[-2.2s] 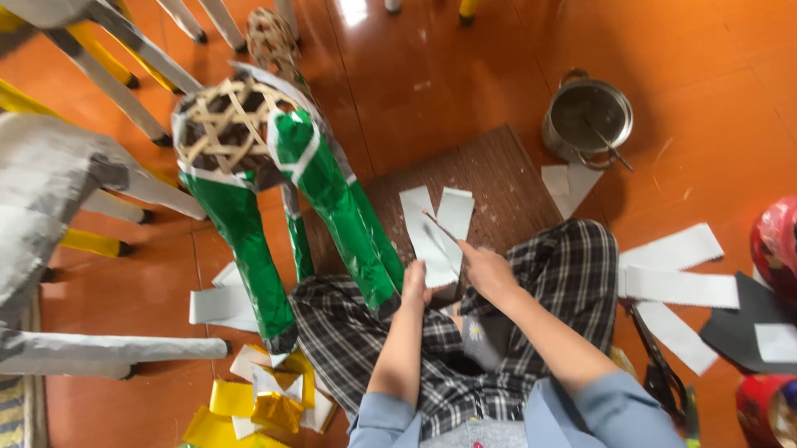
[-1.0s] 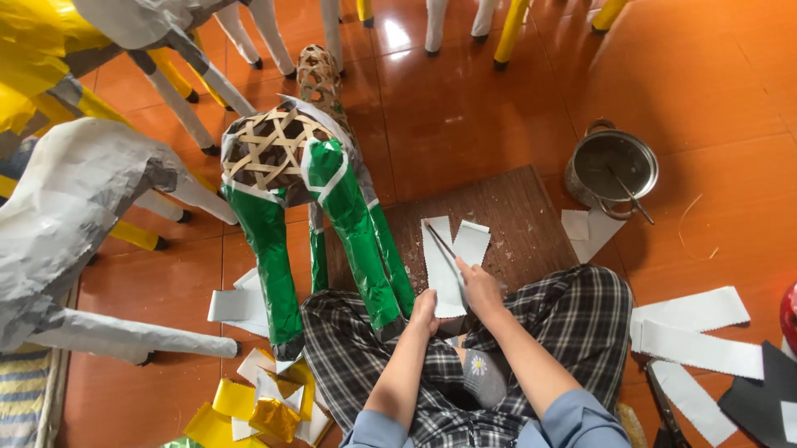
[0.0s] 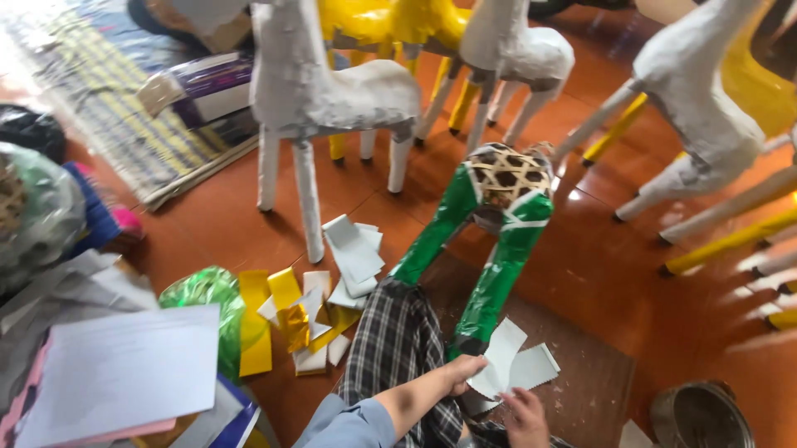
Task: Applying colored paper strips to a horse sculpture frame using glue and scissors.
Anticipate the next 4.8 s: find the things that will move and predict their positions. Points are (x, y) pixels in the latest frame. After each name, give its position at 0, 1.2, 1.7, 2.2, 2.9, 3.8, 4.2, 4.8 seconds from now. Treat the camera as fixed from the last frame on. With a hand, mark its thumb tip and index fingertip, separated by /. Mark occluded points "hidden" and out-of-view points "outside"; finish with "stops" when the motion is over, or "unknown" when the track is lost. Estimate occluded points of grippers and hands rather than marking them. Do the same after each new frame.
green paper strip with white back: (498, 358) (517, 368) (494, 317) (510, 212) (504, 228) (508, 221) stops
left hand: (486, 361)/(493, 367) (494, 390)/(499, 383) (440, 293)/(444, 287) (459, 188)/(461, 193) (456, 193)/(457, 205) (468, 184)/(467, 207) (469, 188)/(471, 209) (468, 186)/(474, 206)
right hand: (505, 416)/(497, 395) (503, 401)/(521, 377) (542, 358)/(542, 346) (568, 237)/(563, 239) (565, 250)/(555, 257) (565, 234)/(526, 245) (565, 236)/(567, 218) (577, 224)/(578, 209)

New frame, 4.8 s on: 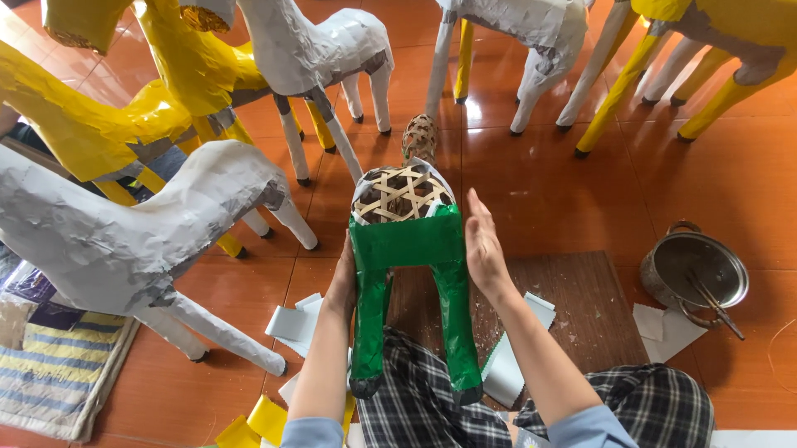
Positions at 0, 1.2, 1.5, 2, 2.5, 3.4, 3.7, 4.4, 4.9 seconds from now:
thin glue stick: hidden hidden hidden (695, 286) (644, 306) (515, 318) (496, 301) (535, 393) (493, 297)
green paper strip with white back: (407, 243) (388, 244) stops
green paper strip with white back: hidden (516, 324) (514, 344) (532, 348) (503, 327) (491, 328) (489, 330) (495, 318) (492, 318)
stack of white-backed paper strips: (516, 351) (525, 317) (528, 360) (534, 328) stops
bamboo horse frame with green legs: (406, 236) (388, 237) stops
left hand: (353, 228)/(373, 238) (503, 363)/(486, 336) (503, 374)/(490, 354) (506, 368)/(505, 350) (488, 340)/(490, 340) (491, 357)/(484, 342) (487, 360)/(483, 350) (493, 341)/(489, 344) (491, 342)/(484, 348)
right hand: (470, 215)/(465, 189) (514, 344)/(510, 329) (627, 302)/(627, 301) (713, 310)/(716, 310) (644, 318)/(644, 322) (537, 350)/(527, 329) (527, 338)/(512, 318) (565, 441)/(555, 420) (515, 334)/(505, 312)

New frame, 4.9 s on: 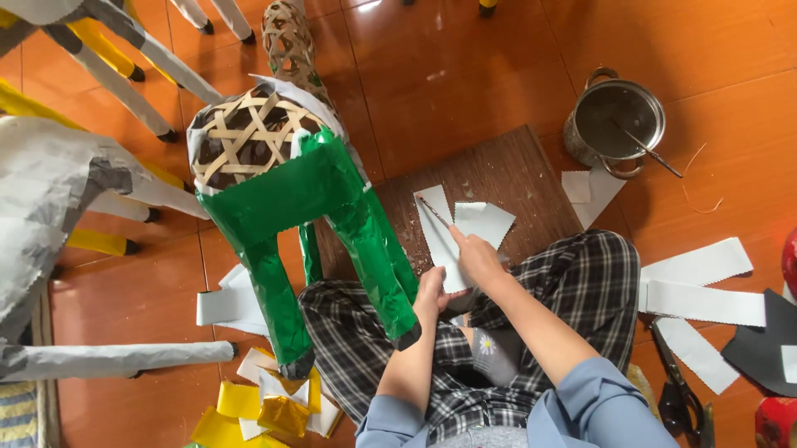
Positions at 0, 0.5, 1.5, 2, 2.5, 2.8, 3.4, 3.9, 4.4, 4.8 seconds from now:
thin glue stick: (436, 214) (444, 223) (421, 222) (584, 175) (629, 169) stops
green paper strip with white back: (440, 236) (441, 237) (427, 239) (435, 238) (477, 255) (402, 292) (264, 178) (278, 176) stops
bamboo horse frame with green legs: (279, 187) (279, 187) (279, 187) (279, 187) (279, 187) (279, 187) (279, 187) (279, 187) (279, 187) (289, 207)
left hand: (444, 262)/(439, 267) (445, 266)/(440, 268) (442, 283)/(449, 273) (453, 282)/(458, 271) (486, 289)/(492, 273) (365, 353)/(346, 357) (151, 241)/(128, 201) (169, 229)/(154, 192) (172, 223)/(166, 186) (190, 218)/(187, 184)
right hand: (465, 249)/(451, 229) (483, 256)/(461, 236) (459, 249)/(436, 232) (591, 185)/(586, 177) (503, 271)/(491, 232) (454, 263)/(449, 257) (329, 142)/(338, 177) (337, 141)/(343, 155) (333, 154)/(322, 145) (324, 161)/(308, 148)

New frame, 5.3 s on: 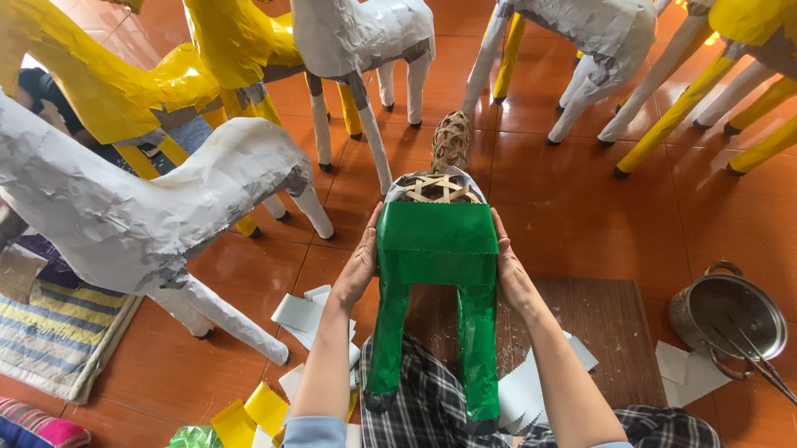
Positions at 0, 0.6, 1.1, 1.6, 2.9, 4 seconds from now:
green paper strip with white back: (437, 227) (437, 223) (435, 224) (442, 219) (429, 170) (429, 170)
green paper strip with white back: hidden hidden hidden hidden (504, 357) (510, 333)
bamboo horse frame with green legs: (437, 249) (438, 247) (434, 246) (443, 242) (434, 188) (434, 188)
left hand: (372, 229)/(380, 205) (369, 230)/(367, 210) (384, 262)/(375, 227) (380, 255)/(371, 230) (492, 397)/(501, 406) (523, 360)/(524, 372)
right hand: (497, 238)/(486, 209) (499, 237)/(492, 212) (497, 234)/(489, 202) (503, 231)/(496, 201) (507, 355)/(510, 339) (524, 349)/(518, 338)

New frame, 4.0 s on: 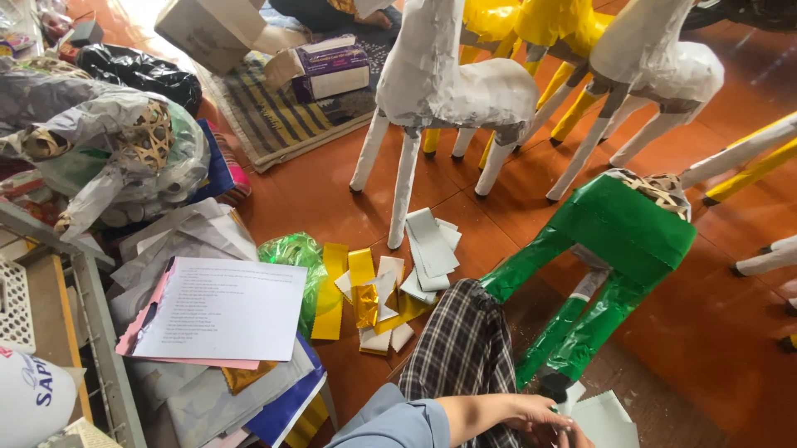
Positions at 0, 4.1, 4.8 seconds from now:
thin glue stick: hidden outside (638, 420)
green paper strip with white back: (568, 401) (563, 383) (569, 394)
left hand: (574, 426)/(565, 436) (530, 408)/(536, 406) (549, 411)/(550, 400)
right hand: (562, 427)/(564, 414) outside outside

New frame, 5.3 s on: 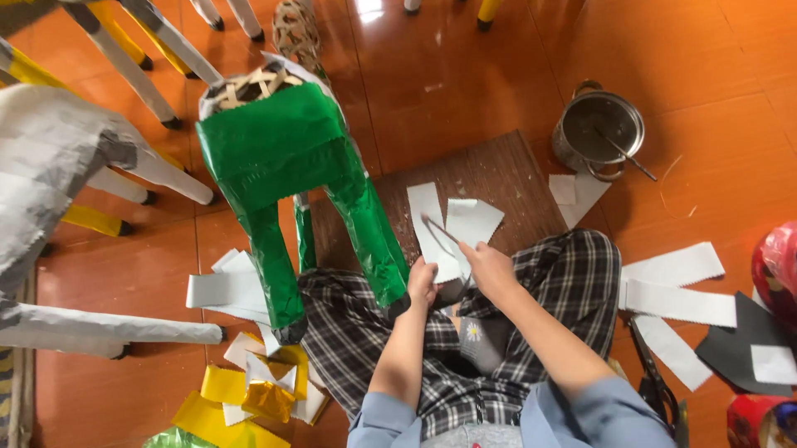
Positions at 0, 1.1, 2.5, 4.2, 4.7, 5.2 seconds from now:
thin glue stick: (442, 230) (434, 211) hidden hidden hidden hidden
green paper strip with white back: (432, 231) (436, 235) (420, 250) (427, 360) (388, 373) (357, 324)
left hand: (436, 267)/(430, 251) (437, 263)/(434, 255) (423, 288)/(413, 270) (413, 366)/(403, 370) (349, 381)/(335, 391) (265, 377)/(263, 378)
right hand: (479, 257)/(459, 241) (461, 243)/(444, 225) (546, 196)/(544, 195) unknown

